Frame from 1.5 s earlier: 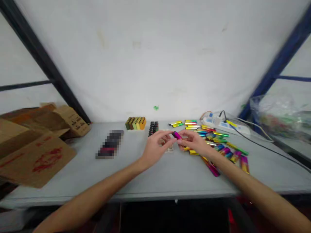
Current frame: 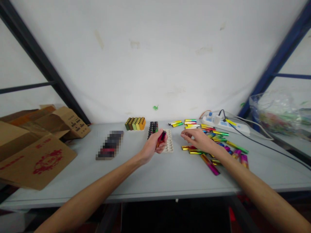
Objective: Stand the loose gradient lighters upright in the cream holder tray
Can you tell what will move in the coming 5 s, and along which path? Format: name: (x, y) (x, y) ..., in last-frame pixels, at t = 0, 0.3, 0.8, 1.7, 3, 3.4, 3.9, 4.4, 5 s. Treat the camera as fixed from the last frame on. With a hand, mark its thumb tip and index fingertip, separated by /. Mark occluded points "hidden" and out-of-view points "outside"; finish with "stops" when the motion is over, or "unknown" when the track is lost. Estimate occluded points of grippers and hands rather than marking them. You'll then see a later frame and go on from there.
magenta-gold gradient lighter: (161, 138) (158, 132) (157, 132) (156, 137) hidden (156, 135) stops
blue-gold gradient lighter: (191, 127) hidden hidden hidden (191, 128) (187, 130) (174, 133) (160, 134) (161, 141)
left hand: (165, 129)/(165, 142) (161, 123)/(162, 127) (157, 126)/(158, 124) (158, 134)/(159, 134) (168, 142)/(169, 145) (171, 145)/(174, 146) (174, 141)/(171, 133) (162, 127)/(163, 128) (164, 134)/(161, 146)
right hand: (182, 136)/(181, 137) (183, 137)/(181, 138) (182, 138)/(181, 139) (183, 139)/(182, 140) (192, 133)/(190, 134) (192, 125)/(189, 121) (185, 132)/(181, 129) (178, 140)/(176, 141) (181, 139)/(180, 140)

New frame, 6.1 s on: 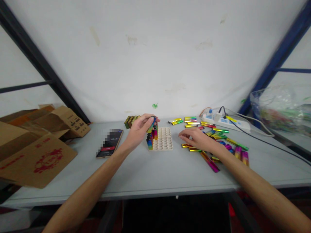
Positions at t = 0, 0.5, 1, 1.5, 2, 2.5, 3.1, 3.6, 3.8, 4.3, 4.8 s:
blue-gold gradient lighter: (153, 126) (155, 134) (155, 137) hidden hidden hidden hidden hidden hidden hidden hidden
green-gold gradient lighter: (177, 122) (177, 122) (177, 122) (177, 122) hidden hidden hidden (184, 127) (187, 122) (169, 130) (161, 131)
silver-gold gradient lighter: (174, 121) (174, 121) (174, 121) (174, 121) (173, 121) (178, 138) stops
left hand: (155, 119)/(157, 119) (156, 131)/(157, 129) (156, 134)/(159, 133) (156, 135)/(158, 135) (157, 133)/(158, 136) (157, 131)/(160, 129) (156, 131)/(159, 129) (156, 131)/(158, 130) (157, 129)/(159, 128) (171, 139)/(168, 130) (170, 137)/(166, 136)
right hand: (181, 138)/(179, 138) (181, 138)/(179, 139) (183, 136)/(181, 138) (186, 129)/(184, 129) (172, 123)/(170, 121) (184, 121)/(183, 120) (187, 125)/(186, 123) (186, 127)/(185, 126) (184, 125)/(181, 121) (174, 130)/(173, 124) (181, 123)/(179, 122)

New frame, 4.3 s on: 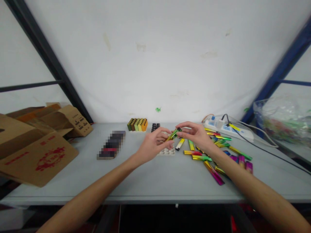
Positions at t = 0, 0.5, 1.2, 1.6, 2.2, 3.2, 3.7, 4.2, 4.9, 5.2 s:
green-gold gradient lighter: (173, 134) (166, 135) (163, 145) (165, 145) (161, 138) (159, 144) stops
red-gold gradient lighter: (192, 153) (192, 153) (192, 153) (192, 153) (192, 153) (192, 153) (192, 153) (192, 153) (191, 150) (188, 146)
left hand: (175, 143)/(171, 134) (174, 142)/(170, 140) (166, 139)/(162, 150) (169, 138)/(166, 150) (164, 134)/(165, 132) (160, 141)/(161, 142) (160, 139)/(163, 139) (162, 137)/(162, 137) stops
right hand: (178, 135)/(176, 129) (184, 128)/(182, 127) (185, 130)/(183, 131) (185, 130)/(183, 132) (184, 131)/(182, 133) (183, 132)/(183, 136) (184, 130)/(183, 132) (193, 123)/(191, 124) (193, 154)/(190, 151) (190, 149)/(188, 148)

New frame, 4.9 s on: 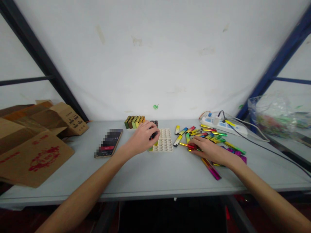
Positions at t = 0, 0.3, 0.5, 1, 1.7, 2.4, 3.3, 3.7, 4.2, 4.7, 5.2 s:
red-gold gradient lighter: (189, 146) (185, 143) (178, 138) (170, 131) (168, 135) (166, 144) (154, 136) (156, 140) (156, 144) stops
left hand: (159, 134)/(159, 135) (160, 134)/(160, 135) (163, 135)/(164, 133) (170, 139)/(170, 132) (173, 136)/(168, 145) (176, 146)/(166, 152) (161, 132)/(158, 128) (159, 137)/(161, 134) (157, 140)/(160, 140) stops
right hand: (191, 150)/(188, 147) (188, 145)/(185, 145) (180, 141)/(176, 139) (178, 131)/(175, 126) (182, 128)/(182, 131) (181, 130)/(181, 134) (180, 132)/(182, 137) (180, 132)/(182, 137) (180, 133)/(182, 137) (179, 138)/(178, 137) (179, 141)/(179, 140)

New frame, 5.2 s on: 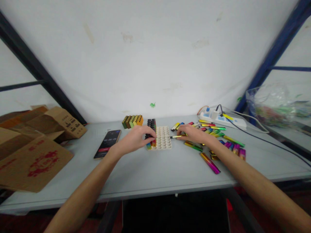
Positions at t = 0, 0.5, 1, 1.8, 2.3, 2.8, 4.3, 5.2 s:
silver-gold gradient lighter: (177, 137) (176, 132) (168, 132) (156, 126) (156, 133) (152, 127) (153, 144) (153, 144)
left hand: (156, 139)/(157, 139) (160, 134)/(161, 135) (166, 133)/(165, 132) (160, 126)/(158, 133) (162, 133)/(155, 142) (162, 129)/(154, 124) (156, 144)/(156, 143) (157, 135)/(158, 135)
right hand: (177, 138)/(178, 137) (176, 134)/(176, 132) (171, 136)/(169, 136) (173, 132)/(173, 135) (173, 133)/(176, 138) (172, 134)/(178, 139) (176, 132)/(177, 135) (181, 132)/(176, 130)

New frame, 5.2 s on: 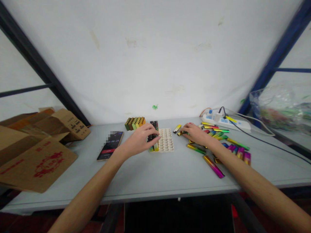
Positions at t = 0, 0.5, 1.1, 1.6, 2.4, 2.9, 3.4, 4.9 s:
blue-gold gradient lighter: (181, 131) (183, 129) (173, 135) (166, 130) (158, 135) (156, 134) (153, 126) (161, 126)
left hand: (160, 137)/(160, 137) (159, 131)/(160, 132) (170, 136)/(169, 131) (166, 135)/(161, 130) (167, 134)/(158, 144) (165, 133)/(156, 143) (158, 119)/(153, 120) (162, 124)/(162, 123)
right hand: (183, 134)/(179, 132) (180, 132)/(179, 129) (171, 142)/(172, 133) (177, 132)/(176, 127) (175, 135)/(173, 136) (176, 134)/(174, 136) (177, 132)/(176, 134) (181, 132)/(181, 130)

